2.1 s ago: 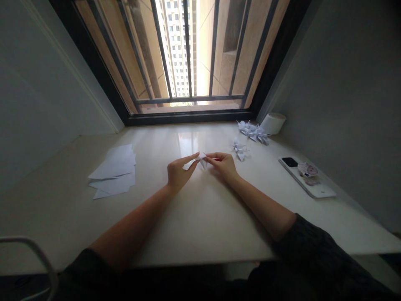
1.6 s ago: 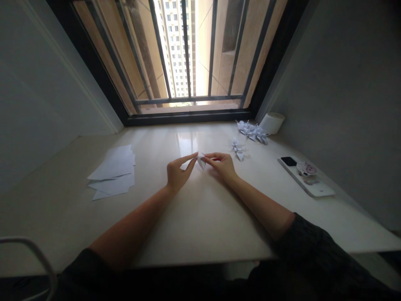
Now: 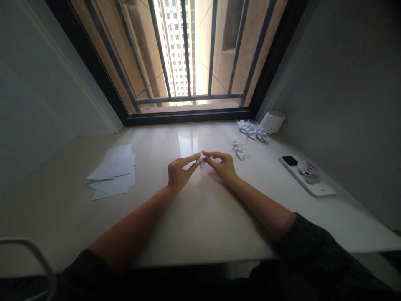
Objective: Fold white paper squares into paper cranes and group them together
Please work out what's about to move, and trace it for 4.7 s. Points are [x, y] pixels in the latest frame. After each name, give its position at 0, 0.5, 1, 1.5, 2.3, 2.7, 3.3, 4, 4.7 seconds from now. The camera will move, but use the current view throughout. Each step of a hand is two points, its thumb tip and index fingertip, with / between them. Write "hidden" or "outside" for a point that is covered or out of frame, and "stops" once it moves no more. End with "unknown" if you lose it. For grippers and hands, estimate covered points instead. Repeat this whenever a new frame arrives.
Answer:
left hand: [199, 164]/[199, 154] [199, 163]/[201, 155] [197, 162]/[197, 151] [199, 161]/[196, 150] [200, 162]/[196, 149] [200, 164]/[198, 151] [199, 163]/[197, 150] [201, 163]/[198, 152] [200, 161]/[195, 148]
right hand: [204, 159]/[203, 152] [204, 158]/[203, 151] [204, 158]/[201, 151] [203, 158]/[202, 157] [201, 162]/[197, 155] [202, 164]/[195, 158] [203, 159]/[201, 155] stops

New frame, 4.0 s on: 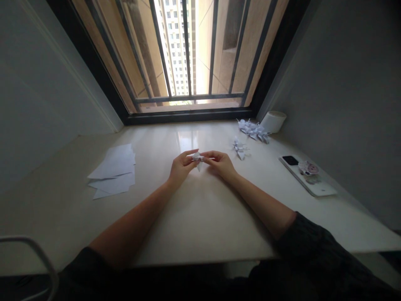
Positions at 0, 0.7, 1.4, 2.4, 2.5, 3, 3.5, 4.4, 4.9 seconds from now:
left hand: [201, 162]/[199, 151] [200, 160]/[195, 147] [193, 155]/[195, 152] [193, 154]/[194, 152] [193, 154]/[195, 152] [187, 150]/[189, 150] [199, 159]/[200, 154] [196, 156]/[199, 158] [193, 154]/[195, 156]
right hand: [203, 159]/[201, 156] [203, 157]/[201, 156] [201, 159]/[201, 158] [197, 167]/[197, 156] [198, 167]/[197, 156] [197, 168]/[196, 156] [199, 165]/[199, 150] [196, 169]/[196, 153] [196, 168]/[196, 151]

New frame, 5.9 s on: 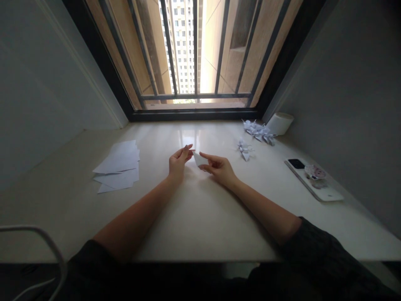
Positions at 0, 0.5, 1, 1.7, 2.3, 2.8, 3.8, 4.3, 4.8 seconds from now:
partly folded white paper crane: [200, 159] [201, 158] [204, 157] [202, 158] [200, 159] [211, 153] [205, 157] stops
left hand: [188, 147]/[192, 147] [194, 150]/[197, 150] [198, 152]/[199, 152] [197, 152]/[198, 156] [193, 150]/[193, 159] [197, 152]/[198, 153] [204, 157]/[204, 162] stops
right hand: [200, 168]/[199, 154] [201, 167]/[200, 153] [203, 164]/[203, 150] [202, 166]/[201, 152] [200, 168]/[199, 154] [208, 157]/[209, 152] [211, 153]/[209, 154] [213, 151]/[213, 156] [211, 152]/[211, 157]

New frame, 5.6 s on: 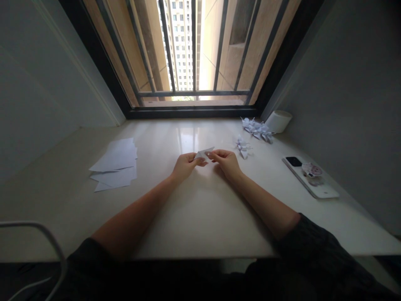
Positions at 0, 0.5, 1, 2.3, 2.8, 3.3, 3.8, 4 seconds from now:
left hand: [207, 158]/[206, 158] [207, 158]/[207, 158] [205, 159]/[205, 162] [203, 156]/[204, 161] [203, 157]/[204, 160] [206, 156]/[206, 160] [203, 154]/[200, 147] [200, 152]/[197, 145]
right hand: [209, 153]/[208, 156] [214, 147]/[213, 157] [205, 156]/[205, 156] [212, 149]/[208, 153] [211, 152]/[212, 159] [215, 147]/[213, 158] [224, 143]/[214, 148] [208, 156]/[207, 143]

